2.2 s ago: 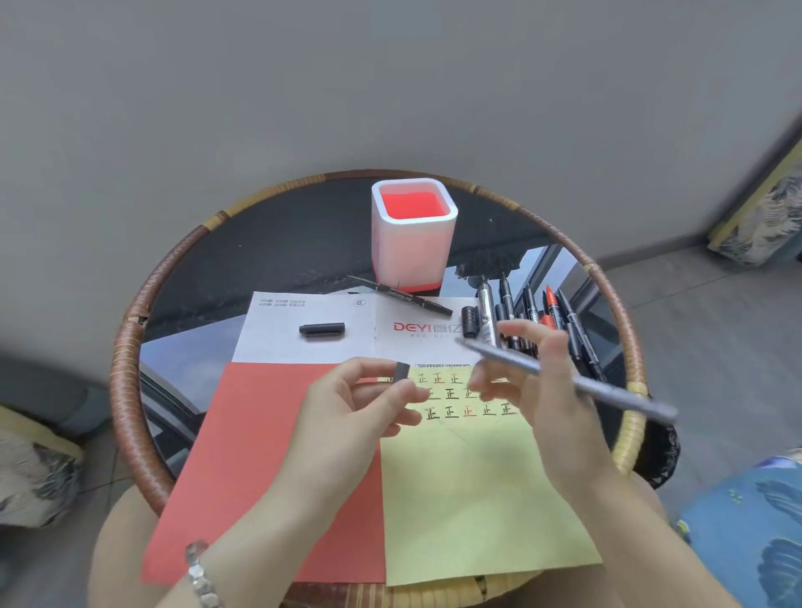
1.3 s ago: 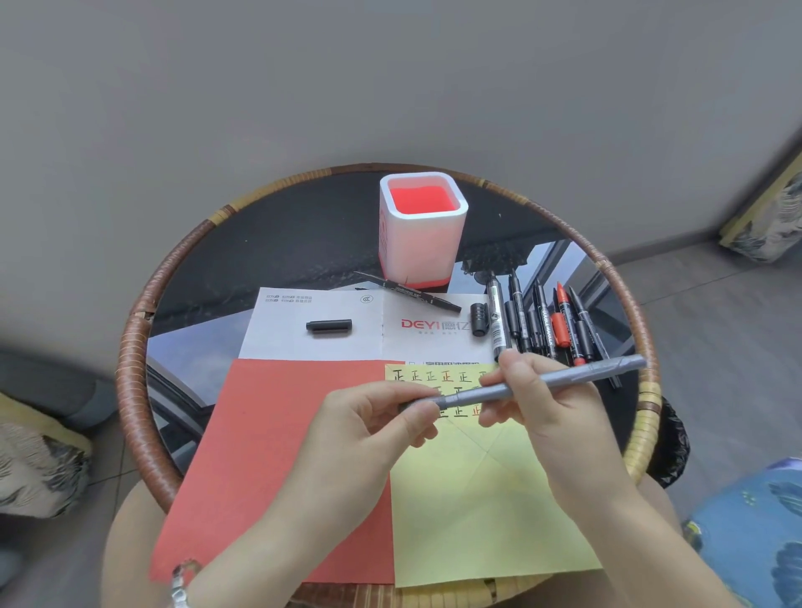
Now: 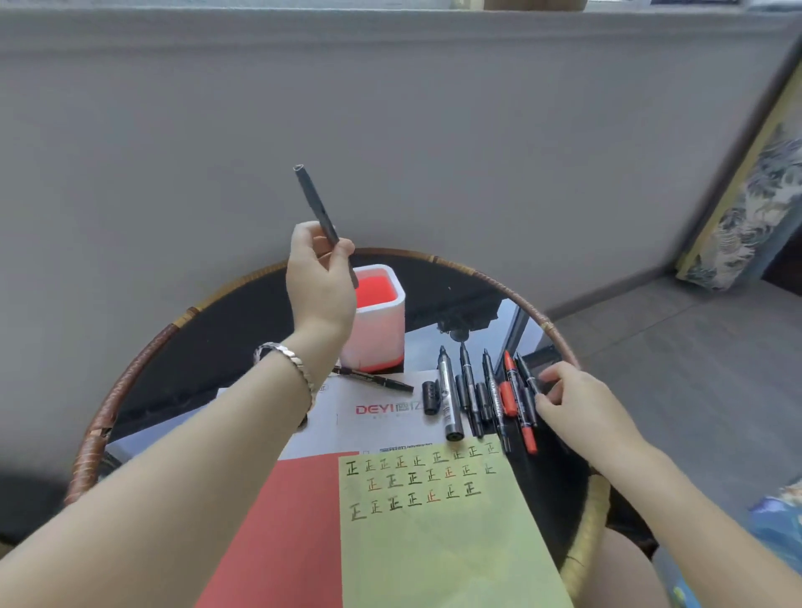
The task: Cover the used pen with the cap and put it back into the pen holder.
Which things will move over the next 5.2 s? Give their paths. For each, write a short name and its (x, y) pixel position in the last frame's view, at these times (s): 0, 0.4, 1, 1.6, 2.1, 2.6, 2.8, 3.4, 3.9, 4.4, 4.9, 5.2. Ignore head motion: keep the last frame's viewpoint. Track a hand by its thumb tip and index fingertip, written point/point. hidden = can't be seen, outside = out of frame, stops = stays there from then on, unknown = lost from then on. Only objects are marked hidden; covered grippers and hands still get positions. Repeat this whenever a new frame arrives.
gray pen: (328, 229) (354, 284) (370, 283) stops
black pen: (529, 379) (532, 380) (577, 387) (581, 395) (471, 419) (454, 445) (448, 440) (426, 404) (339, 277) (355, 292) stops
black pen cap: (530, 406) (530, 406) (534, 409) (515, 379) (384, 408) (391, 438) (395, 434) (400, 387) (339, 268) (361, 272) stops
red marker: (519, 401) (519, 401) (519, 401) (519, 401) (519, 401) (519, 401) (519, 401) (519, 401) (567, 380) (550, 404) (577, 406) (567, 403)
red marker cap: (508, 399) (508, 399) (508, 399) (508, 399) (508, 399) (508, 399) (508, 399) (508, 399) (508, 399) (508, 399) (514, 401) (531, 425)
left hand: (345, 242)/(343, 236) (366, 290)/(337, 252) (528, 411)/(531, 389) (522, 382)/(529, 382) (377, 411)/(387, 406) (395, 432)/(402, 427) (402, 428)/(408, 430) (424, 384)/(424, 393) (350, 268)/(349, 254) (469, 375)/(482, 353) (522, 395)/(525, 359) (506, 449)/(502, 442)
right hand: (536, 390)/(534, 372) (535, 397)/(533, 373) (585, 405)/(570, 384) (576, 405)/(568, 382) (477, 428)/(455, 419) (447, 454)/(429, 436) (437, 446)/(431, 428) (437, 418)/(427, 418) (550, 411)/(542, 381) (551, 419)/(538, 391) (579, 425)/(565, 399) (570, 422)/(555, 400)

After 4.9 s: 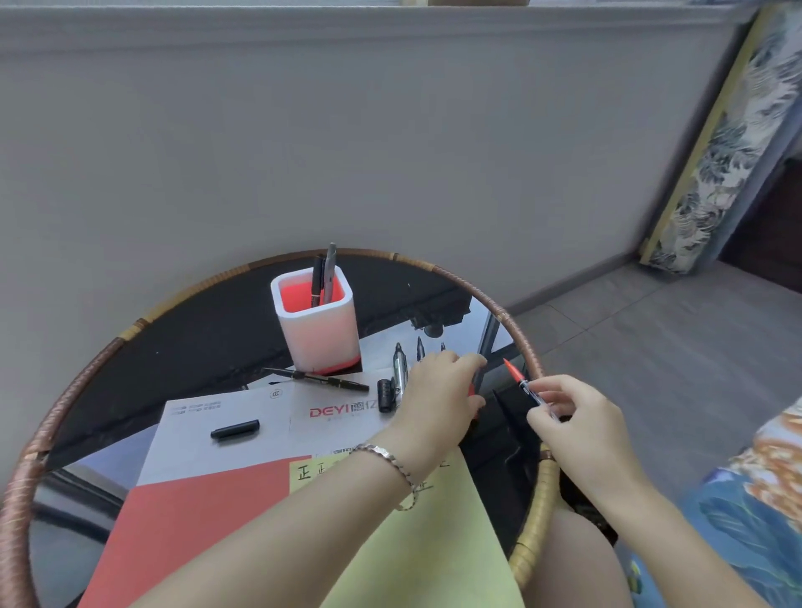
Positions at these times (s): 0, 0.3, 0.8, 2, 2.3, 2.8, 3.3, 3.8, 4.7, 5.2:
red marker: (531, 392) (520, 390) (553, 399) (382, 457) (386, 475) (370, 489) (376, 455) (252, 291) (293, 303) (293, 303)
red marker cap: (472, 391) (488, 413) hidden (310, 429) (328, 467) (326, 492) (350, 451) (202, 303) (279, 287) (279, 287)
slim black marker: (444, 347) (444, 347) (444, 347) (444, 347) (444, 347) (444, 347) (444, 347) (466, 401) (504, 382) (485, 386)
slim black marker cap: (424, 396) (424, 396) (424, 396) (424, 396) (424, 396) (424, 396) (424, 396) (424, 396) (443, 401) (374, 364)
left hand: (480, 385)/(483, 349) (466, 439)/(463, 432) (504, 444)/(501, 434) (314, 422)/(327, 419) (353, 468)/(360, 469) (354, 503)/(349, 520) (375, 451)/(352, 479) (243, 279)/(237, 281) (443, 392)/(444, 368) (358, 325)/(383, 363)
right hand: (535, 411)/(520, 387) (526, 409)/(510, 387) (554, 414)/(542, 394) (395, 467)/(380, 442) (399, 482)/(372, 455) (381, 506)/(371, 494) (374, 474)/(378, 459) (463, 384)/(470, 358) (503, 405)/(495, 401) (489, 404)/(476, 383)

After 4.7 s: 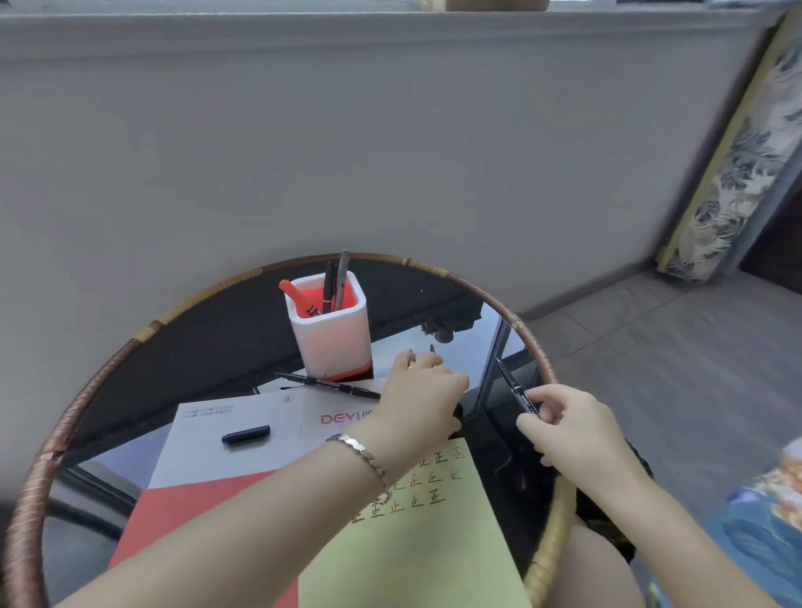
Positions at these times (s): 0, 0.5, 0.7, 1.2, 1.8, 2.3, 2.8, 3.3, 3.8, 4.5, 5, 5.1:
slim black marker: (520, 394) (500, 397) (444, 405) (362, 432) (373, 452) (360, 448) (284, 254) (319, 306) stops
slim black marker cap: (456, 411) (388, 373) (327, 383) (278, 401) (314, 433) (312, 405) (245, 240) (313, 299) stops
slim black marker: (436, 389) (436, 389) (436, 389) (436, 389) (436, 389) (436, 389) (436, 389) (442, 381) (506, 379) (406, 417) (379, 443) (379, 447)
slim black marker cap: (428, 397) (428, 397) (428, 397) (428, 397) (428, 397) (428, 397) (428, 397) (428, 397) (377, 399) (279, 402) (286, 412) (292, 415)
left hand: (456, 401)/(458, 377) (372, 333)/(397, 372) (321, 359)/(350, 374) (268, 381)/(295, 391) (323, 409)/(334, 423) (341, 394)/(345, 408) (259, 225)/(264, 225) (382, 356)/(396, 329) (453, 392)/(448, 372) (275, 383)/(297, 393) (280, 395)/(294, 394) (285, 397)/(296, 396)
right hand: (518, 418)/(511, 413) (504, 416)/(491, 394) (462, 423)/(442, 397) (369, 449)/(359, 422) (361, 470)/(352, 434) (368, 456)/(377, 472) (449, 390)/(446, 371) (449, 409)/(457, 365) (505, 404)/(498, 397) (406, 427)/(400, 428) (383, 470)/(380, 450) (381, 475)/(376, 449)

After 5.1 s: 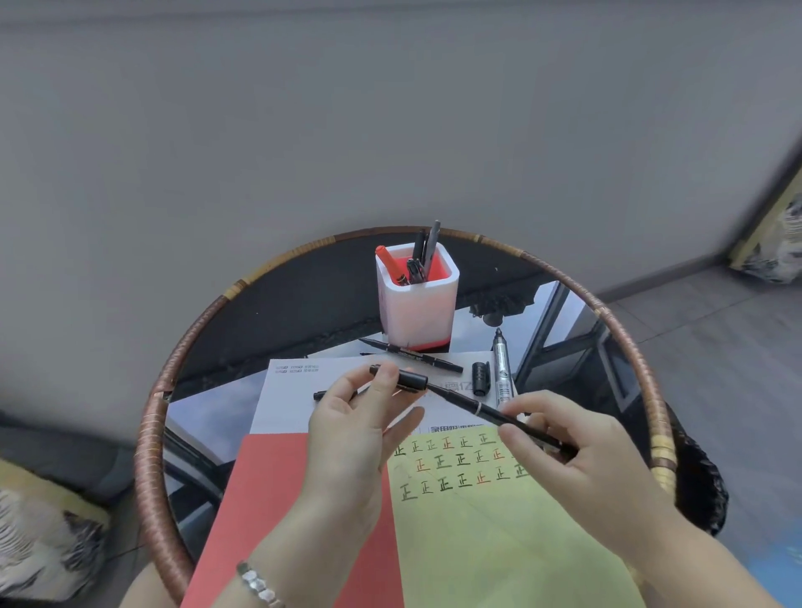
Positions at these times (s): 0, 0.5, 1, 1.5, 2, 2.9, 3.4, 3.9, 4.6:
slim black marker: (499, 416) (505, 410) (494, 395) (451, 308) (443, 260) hidden hidden hidden hidden
slim black marker cap: (401, 377) (428, 388) (431, 378) (404, 276) (425, 256) hidden hidden hidden hidden
thick silver marker: (503, 369) (503, 369) (503, 369) (503, 369) (503, 369) (597, 366) (577, 381) (550, 404) hidden
wide black marker cap: (480, 379) (480, 379) (480, 379) (480, 379) (480, 379) (438, 364) (413, 355) (452, 380) (450, 366)
left hand: (394, 360)/(400, 360) (433, 374)/(426, 358) (441, 371)/(436, 357) (420, 268)/(408, 230) (433, 255)/(431, 239) (481, 379)/(482, 375) (403, 340)/(404, 335) (446, 366)/(446, 355) (462, 359)/(452, 343)
right hand: (503, 443)/(489, 418) (504, 416)/(493, 399) (497, 400)/(470, 382) (481, 381)/(468, 367) (504, 370)/(509, 343) (576, 399)/(572, 366) (514, 409)/(524, 397) (503, 432)/(499, 397) (478, 416)/(476, 401)

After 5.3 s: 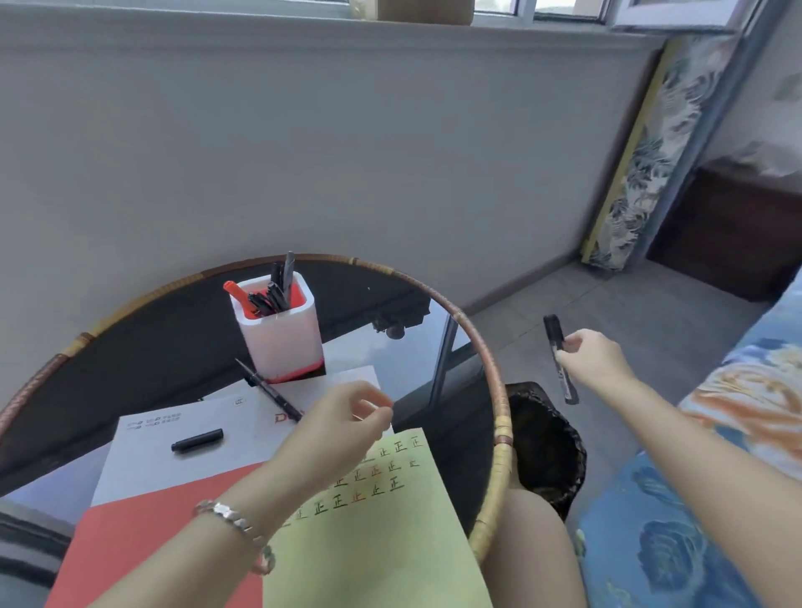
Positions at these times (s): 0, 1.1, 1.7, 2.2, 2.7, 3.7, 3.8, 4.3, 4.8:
thin black pen: (271, 391) (275, 386) (334, 385) (332, 402) (317, 427) (333, 262) (322, 232) (300, 287) (298, 309)
black pen cap with clip: (198, 441) (202, 440) (207, 398) (222, 418) (252, 439) (325, 227) (332, 193) (312, 268) (301, 304)
left hand: (387, 405)/(401, 407) (202, 435)/(210, 418) (218, 397)/(221, 390) (244, 404)/(251, 397) (278, 423)/(278, 437) (232, 316)/(225, 297) (240, 301)/(227, 281) (255, 301)/(251, 276) (253, 303)/(261, 278)
right hand: (561, 354)/(563, 345) (296, 390)/(290, 399) (358, 390)/(345, 397) (351, 402)/(345, 409) (320, 427)/(318, 416) (327, 269)/(313, 253) (315, 243)/(307, 227) (290, 295)/(294, 233) (286, 309)/(290, 282)

